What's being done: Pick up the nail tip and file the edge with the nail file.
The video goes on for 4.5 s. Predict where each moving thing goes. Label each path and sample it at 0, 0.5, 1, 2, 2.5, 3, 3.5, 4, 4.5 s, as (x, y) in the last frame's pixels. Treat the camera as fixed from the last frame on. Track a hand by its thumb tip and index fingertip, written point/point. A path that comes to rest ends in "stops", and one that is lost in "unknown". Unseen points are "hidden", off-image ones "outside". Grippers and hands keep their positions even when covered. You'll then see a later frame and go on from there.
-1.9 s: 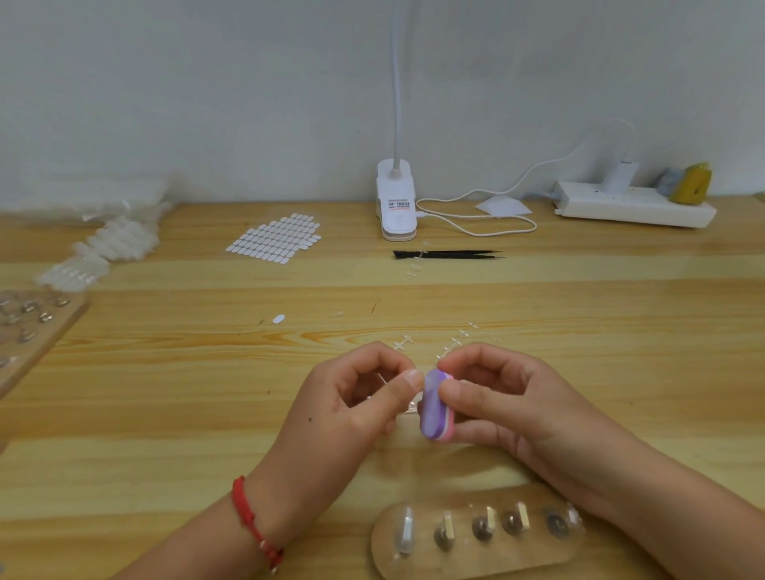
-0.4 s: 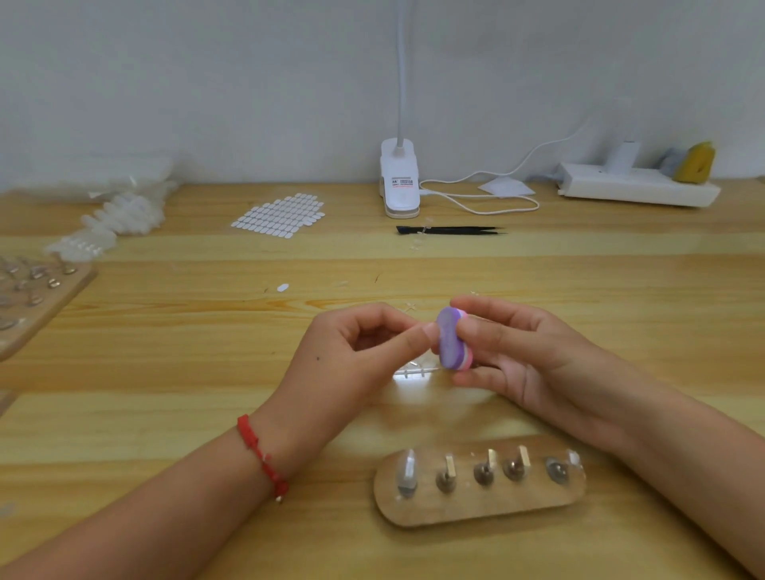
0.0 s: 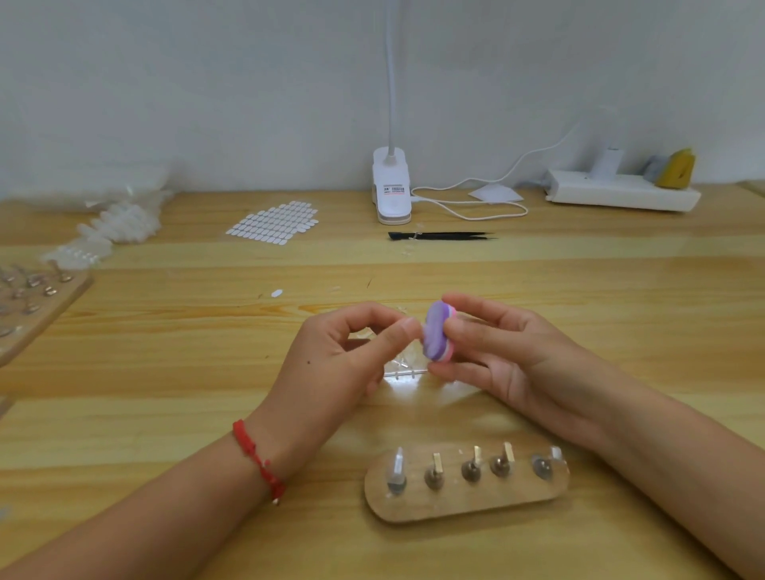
purple and pink nail buffer: (439, 331) (426, 350) (424, 352) (435, 330) (432, 336) (425, 358) (429, 354) (433, 357) (424, 362)
left hand: (418, 321)/(419, 334) (418, 319)/(417, 336) (417, 320)/(415, 337) (416, 317)/(419, 334) (419, 325)/(423, 342) (415, 322)/(418, 341) (417, 328)/(418, 351) (416, 324)/(416, 343) (420, 324)/(418, 341)
right hand: (441, 338)/(424, 313) (437, 354)/(425, 323) (431, 359)/(424, 330) (440, 346)/(434, 317) (441, 351)/(435, 319) (433, 363)/(430, 331) (435, 366)/(429, 328) (442, 363)/(429, 336) (431, 366)/(432, 342)

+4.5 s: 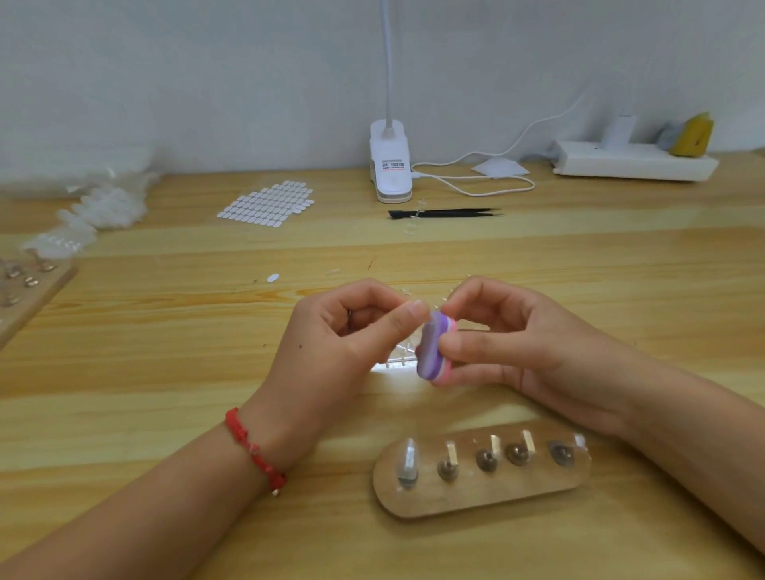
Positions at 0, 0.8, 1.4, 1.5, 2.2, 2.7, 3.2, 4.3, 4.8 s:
purple and pink nail buffer: (434, 347) (443, 321) (445, 300) (430, 333) (437, 318) (438, 317) (432, 335) (429, 340) (432, 351)
clear nail tip: (432, 310) (432, 309) (420, 308) (412, 299) (424, 311) (422, 312) (422, 314) (417, 310) (419, 309)
left hand: (429, 306)/(427, 324) (429, 307)/(419, 326) (419, 302)/(409, 325) (414, 295)/(405, 319) (416, 304)/(414, 328) (417, 306)/(413, 329) (419, 307)/(413, 334) (411, 304)/(408, 330) (413, 300)/(406, 326)
right hand: (442, 351)/(442, 325) (449, 337)/(459, 301) (461, 320)/(457, 283) (446, 344)/(442, 304) (452, 331)/(443, 304) (457, 328)/(444, 300) (452, 340)/(432, 310) (450, 344)/(429, 313) (439, 363)/(427, 324)

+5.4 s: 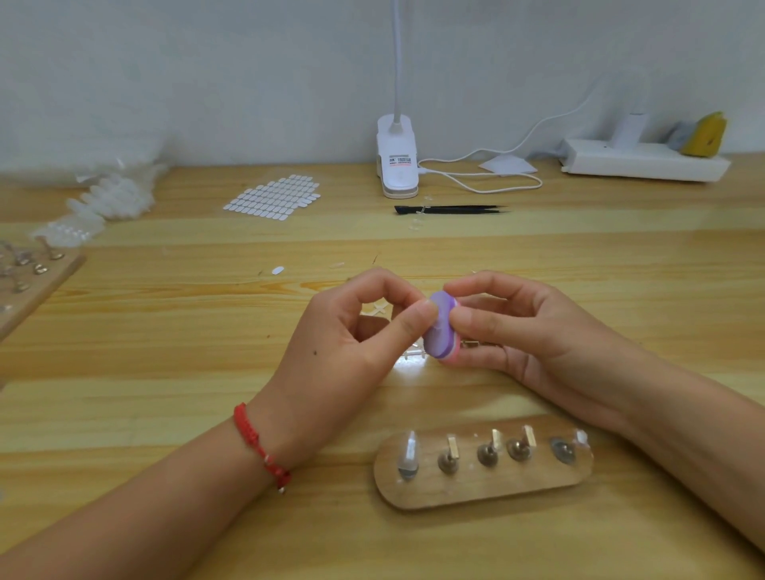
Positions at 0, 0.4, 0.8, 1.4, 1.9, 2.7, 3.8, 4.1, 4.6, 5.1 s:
purple and pink nail buffer: (441, 325) (450, 309) (440, 334) (440, 335) (438, 344) (448, 327) (437, 340) (447, 312) stops
clear nail tip: (438, 309) (442, 304) (441, 307) (443, 311) (426, 293) (414, 289) (436, 306) (434, 298) (438, 297) (431, 289)
left hand: (444, 305)/(426, 327) (445, 305)/(431, 325) (444, 303)/(433, 320) (444, 315)/(434, 336) (430, 292)/(411, 314) (431, 286)/(402, 312) (440, 302)/(431, 321) (433, 293)/(426, 312) (436, 292)/(435, 309) (437, 287)/(436, 299)
right hand: (451, 330)/(442, 298) (461, 310)/(446, 281) (446, 341)/(439, 304) (452, 335)/(443, 304) (456, 345)/(439, 315) (455, 338)/(450, 303) (455, 347)/(446, 318) (462, 312)/(456, 286) (460, 320)/(452, 292) (457, 320)/(457, 286)

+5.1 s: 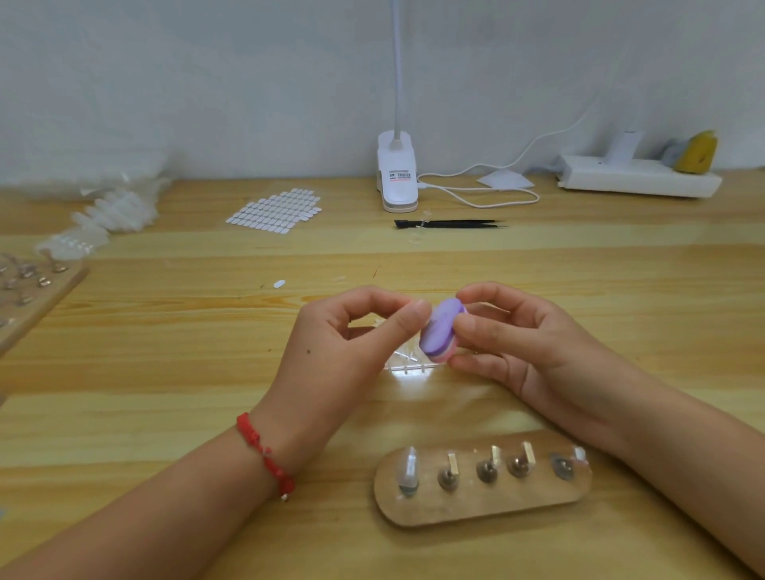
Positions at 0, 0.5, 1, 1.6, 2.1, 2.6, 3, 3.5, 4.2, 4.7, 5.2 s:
purple and pink nail buffer: (441, 329) (446, 318) (437, 331) (457, 297) (445, 321) (433, 343) (465, 291) (464, 297) (459, 300) (460, 300) (452, 311)
left hand: (437, 304)/(436, 315) (422, 305)/(415, 326) (422, 307)/(421, 327) (425, 308)/(418, 331) (426, 309)/(419, 332) (423, 307)/(421, 331) stops
right hand: (456, 337)/(456, 303) (467, 327)/(461, 300) (458, 325)/(454, 295) (474, 307)/(441, 277) (460, 321)/(438, 288) (452, 329)/(428, 299) (479, 300)/(456, 275) (478, 303)/(455, 279) (471, 312)/(462, 285) (469, 309)/(460, 283) (463, 324)/(451, 292)

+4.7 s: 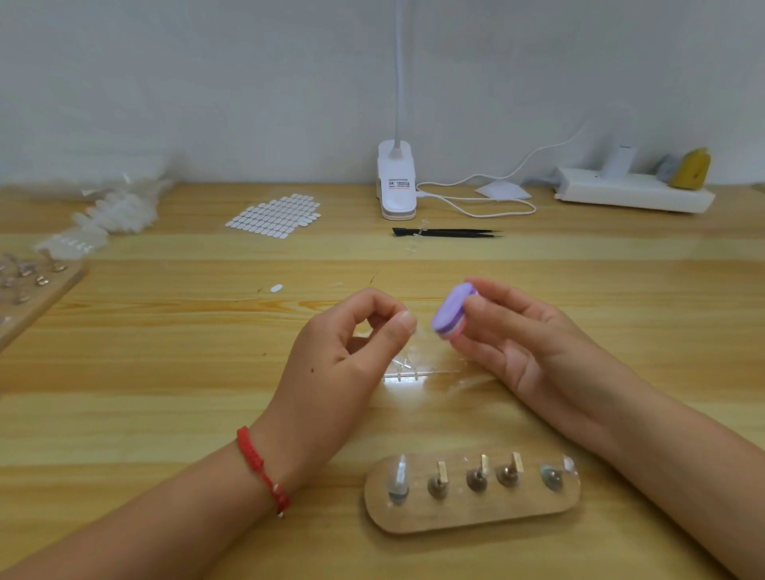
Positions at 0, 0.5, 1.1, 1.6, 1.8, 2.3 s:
purple and pink nail buffer: (453, 310) (445, 320) (509, 358) (514, 351) (517, 350) (523, 383)
clear nail tip: (414, 319) (413, 318) (420, 321) (429, 328) (432, 330) (442, 357)
left hand: (418, 310)/(409, 336) (413, 313)/(413, 337) (417, 315)/(427, 323) (434, 330)/(441, 332) (440, 341)/(432, 358) (462, 377)/(465, 342)
right hand: (462, 319)/(453, 293) (456, 333)/(444, 301) (444, 340)/(437, 316) (446, 336)/(431, 337) (449, 333)/(429, 338) (450, 348)/(445, 367)

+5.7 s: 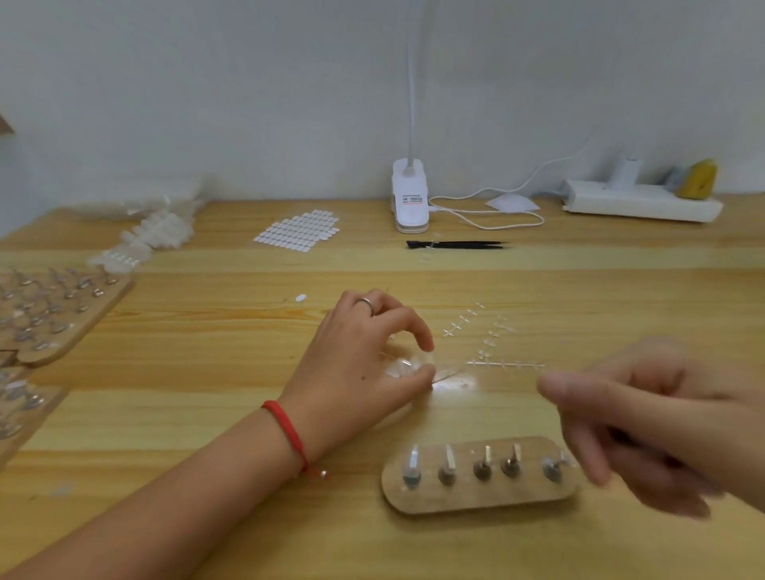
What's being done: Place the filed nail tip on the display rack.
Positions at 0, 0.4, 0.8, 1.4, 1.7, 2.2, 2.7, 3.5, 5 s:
purple and pink nail buffer: hidden (544, 357) (509, 335) (522, 359) (522, 362) (513, 352) (505, 343) (472, 335) (444, 346)
clear nail tip: hidden (453, 336) (431, 324) (441, 336) (446, 343) (441, 335) (429, 324) (411, 310) (428, 327)
clear plastic nail tip sprue: hidden (479, 343) (451, 327) (459, 340) (459, 344) (460, 333) (438, 371) stops

